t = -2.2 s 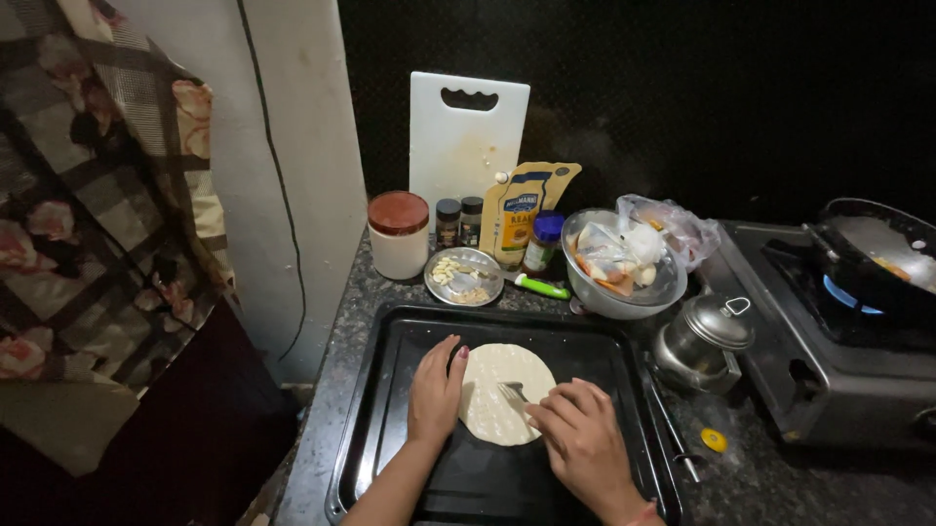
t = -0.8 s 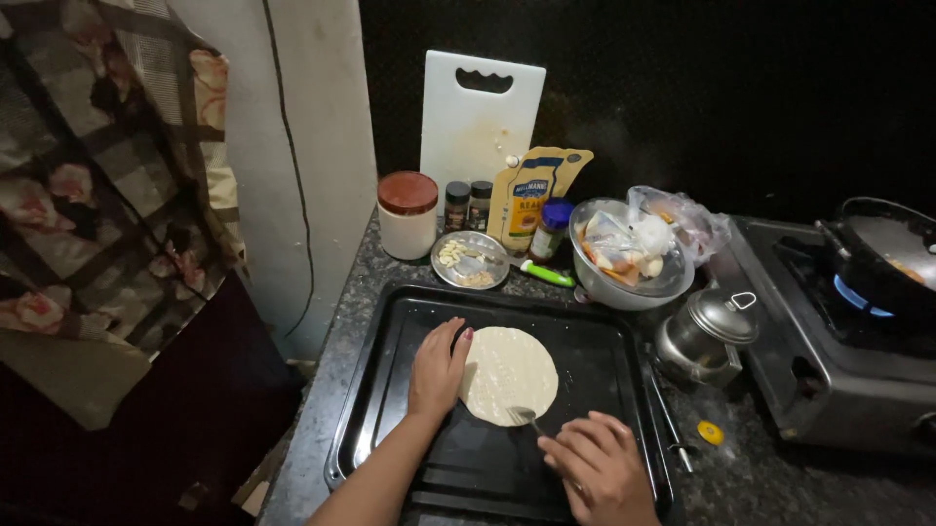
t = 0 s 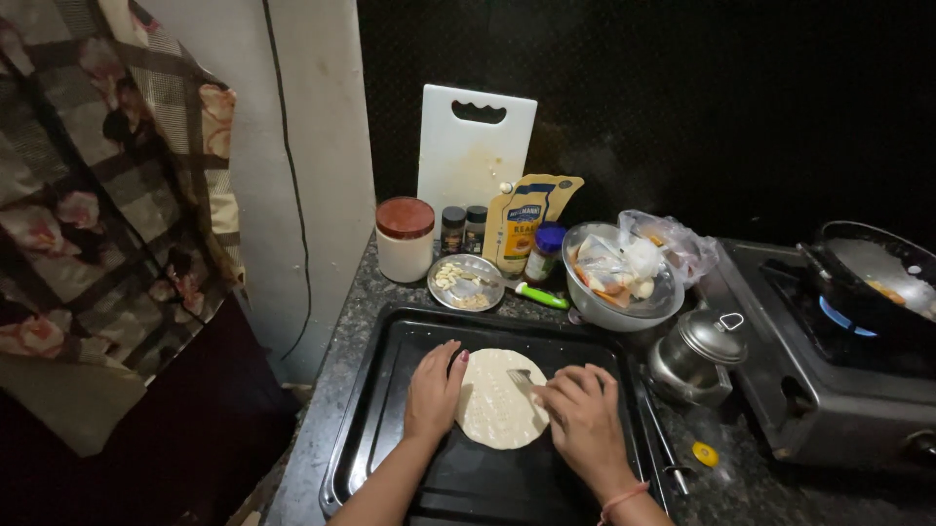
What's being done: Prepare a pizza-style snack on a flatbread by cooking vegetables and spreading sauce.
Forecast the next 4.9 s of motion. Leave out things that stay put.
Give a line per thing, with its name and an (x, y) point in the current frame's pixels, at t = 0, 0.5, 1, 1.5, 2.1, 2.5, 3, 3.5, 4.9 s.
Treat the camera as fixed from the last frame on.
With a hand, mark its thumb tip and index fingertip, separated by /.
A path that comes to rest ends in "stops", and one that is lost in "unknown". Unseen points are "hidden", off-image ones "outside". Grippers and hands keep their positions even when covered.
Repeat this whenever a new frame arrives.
metal fork: (531, 387) (535, 398) (546, 415) (553, 437) (545, 382) (554, 396) (564, 418) (547, 406) (496, 448)
left hand: (462, 355)/(456, 343) (461, 356)/(455, 343) (462, 355)/(455, 344) (459, 358)/(456, 348) (457, 356)/(455, 346) (457, 355)/(454, 346) (457, 353)/(454, 344) (444, 347)/(450, 339) (442, 348)/(448, 340)
right hand: (544, 407)/(536, 390) (554, 429)/(542, 407) (561, 448)/(554, 427) (573, 465)/(564, 444) (563, 408)/(552, 388) (569, 429)/(561, 408) (580, 453)/(573, 432) (568, 444)/(559, 419) (513, 480)/(504, 458)

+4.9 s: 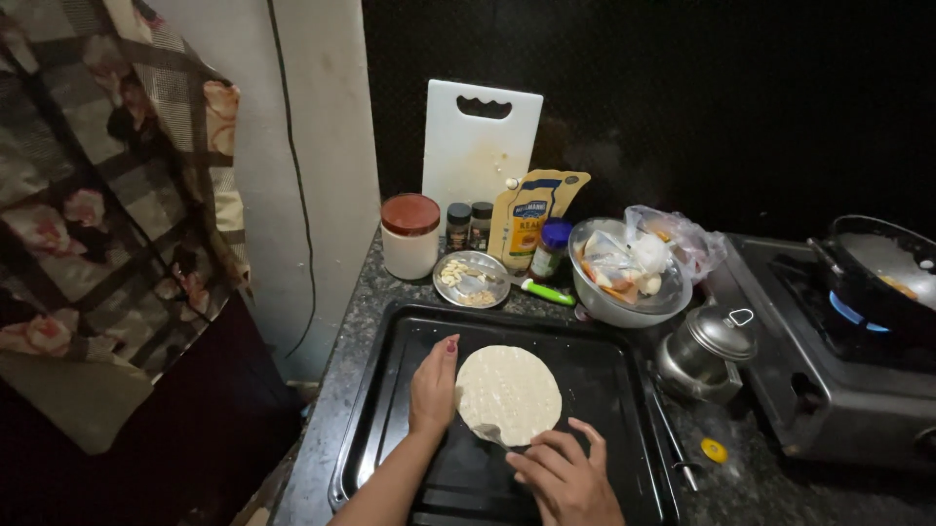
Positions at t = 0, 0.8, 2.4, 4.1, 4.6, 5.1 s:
metal fork: (503, 444) (553, 448) (540, 358) hidden (578, 314) (594, 288)
sauce jar with green and white label: (547, 257) (547, 257) (547, 257) (544, 254) (535, 276) (553, 310)
blue jar lid: (556, 231) (556, 231) (556, 231) (549, 236) (515, 246) (527, 276)
left hand: (448, 344)/(454, 337) (452, 345)/(455, 339) (451, 345)/(454, 339) (544, 260)/(549, 214) (522, 273)/(512, 228) (545, 277)/(522, 259)
right hand: (521, 476)/(512, 454) (576, 487)/(568, 465) (552, 386)/(546, 369) unknown

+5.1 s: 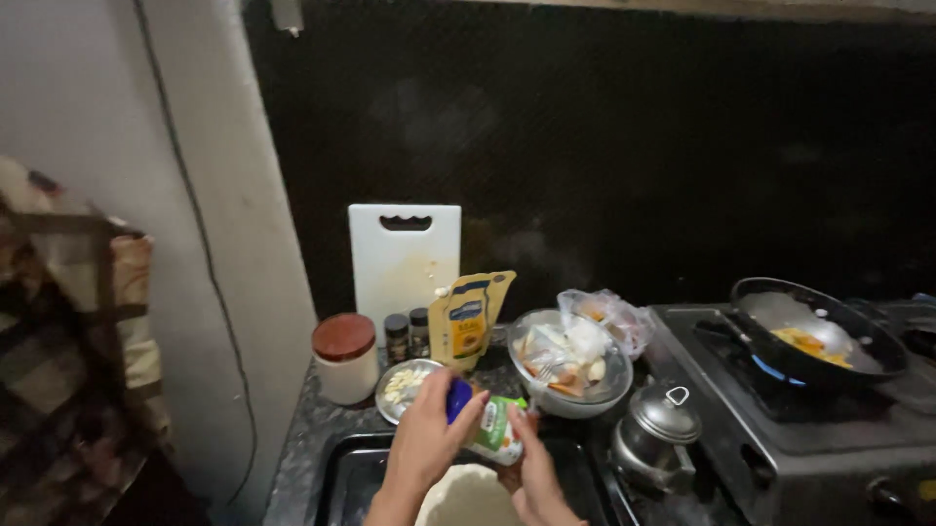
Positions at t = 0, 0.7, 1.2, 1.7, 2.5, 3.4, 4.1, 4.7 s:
metal fork: (537, 387) (701, 360) (820, 340) (807, 326) (788, 305) (809, 314) hidden hidden
sauce jar with green and white label: (494, 427) (533, 380) (729, 302) (795, 291) (812, 296) (812, 300) (813, 306) (808, 308)
blue jar lid: (458, 400) (485, 342) (691, 261) (760, 257) (777, 263) (777, 269) (775, 274) (771, 277)
metal cooking spoon: (831, 338) (831, 338) (814, 353) (780, 361) (806, 328) (815, 331) (808, 349) (813, 333)
left hand: (478, 396)/(454, 378) (516, 345)/(482, 337) (708, 263)/(657, 256) (751, 258)/(689, 255) (754, 261)/(687, 256) (754, 269)/(688, 269) stops
right hand: (515, 415)/(498, 412) (581, 375)/(550, 378) (855, 339)/(844, 336) (814, 357)/(792, 353) (815, 311)/(798, 311) (824, 303)/(818, 307) (793, 348)/(781, 346) (803, 293)/(793, 292)

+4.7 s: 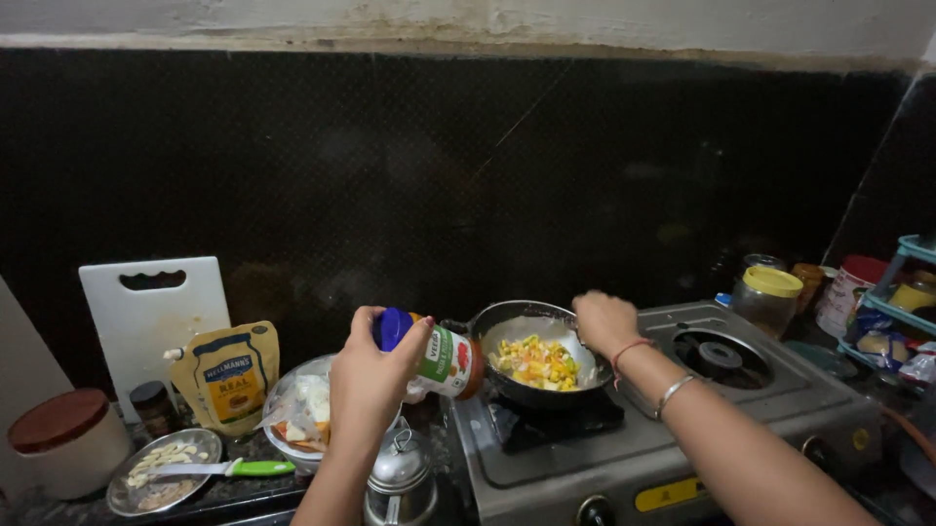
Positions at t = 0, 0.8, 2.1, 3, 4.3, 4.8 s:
metal fork: hidden hidden (603, 431) (611, 499) hidden hidden
sauce jar with green and white label: (445, 359) (446, 366) (514, 451) (523, 472) (318, 478) outside
blue jar lid: (393, 330) (395, 337) (471, 398) (486, 418) (249, 460) outside
metal cooking spoon: (579, 358) (524, 360) (567, 357) stops
black stove knob: (595, 513) (595, 513) (595, 513) (601, 506) outside outside
left hand: (427, 320)/(389, 321) (429, 328)/(391, 327) (502, 399)/(465, 389) (510, 424)/(473, 412) (271, 450)/(266, 447) outside
right hand: (587, 313)/(583, 312) (559, 356)/(546, 347) (615, 467)/(625, 464) (607, 508)/(618, 491) (360, 459)/(347, 470) (211, 497)/(212, 499)

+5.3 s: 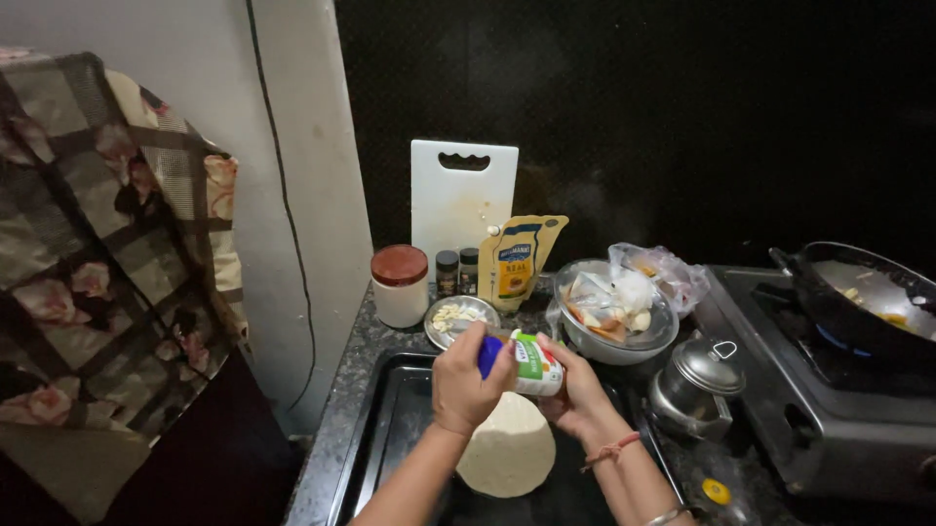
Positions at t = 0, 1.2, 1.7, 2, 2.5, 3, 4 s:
metal fork: hidden (572, 357) (571, 354) (571, 359) (540, 365) (542, 391) (522, 395)
sauce jar with green and white label: (529, 365) (522, 388) (523, 399) (546, 387) (504, 403) (469, 361) (483, 368)
blue jar lid: (488, 357) (481, 387) (473, 394) (449, 393) (450, 389) (451, 385) (437, 374)
left hand: (521, 351)/(497, 344) (491, 356)/(493, 405) (484, 364)/(486, 409) (445, 356)/(453, 396) (485, 371)/(519, 385) (446, 350)/(457, 349) (478, 352)/(437, 361)
right hand: (543, 336)/(529, 352) (555, 370)/(543, 372) (550, 382)/(545, 382) (587, 375)/(567, 374) (545, 376)/(538, 372) (576, 408)/(569, 389) (533, 406)/(525, 391)

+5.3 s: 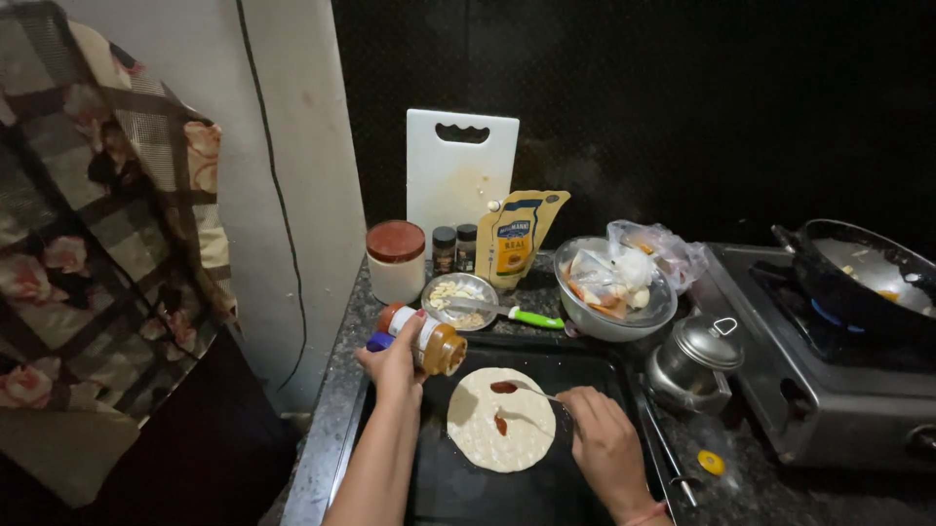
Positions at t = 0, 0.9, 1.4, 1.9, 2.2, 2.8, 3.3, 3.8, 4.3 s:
metal fork: (535, 392) (546, 395) (551, 386) (547, 346) (537, 345) (517, 351) (521, 342) (524, 386) (550, 397)
sauce jar with green and white label: (424, 339) (432, 318) (436, 322) (456, 336) (454, 337) (473, 340) (469, 336) (448, 345) (422, 341)
blue jar lid: (380, 343) (403, 336) (413, 353) (418, 356) (414, 356) (421, 339) (415, 337) (400, 339) (383, 353)
left hand: (419, 318)/(365, 342) (402, 310)/(416, 300) (412, 316)/(418, 305) (438, 319)/(439, 320) (435, 321)/(435, 321) (466, 322)/(456, 318) (459, 320)/(444, 317) (438, 325)/(433, 312) (407, 324)/(405, 324)
right hand: (574, 419)/(562, 400) (574, 407)/(567, 396) (576, 409)/(569, 399) (571, 357)/(569, 345) (562, 357)/(557, 347) (538, 366)/(524, 348) (545, 360)/(536, 344) (549, 396)/(542, 411) (589, 410)/(590, 405)

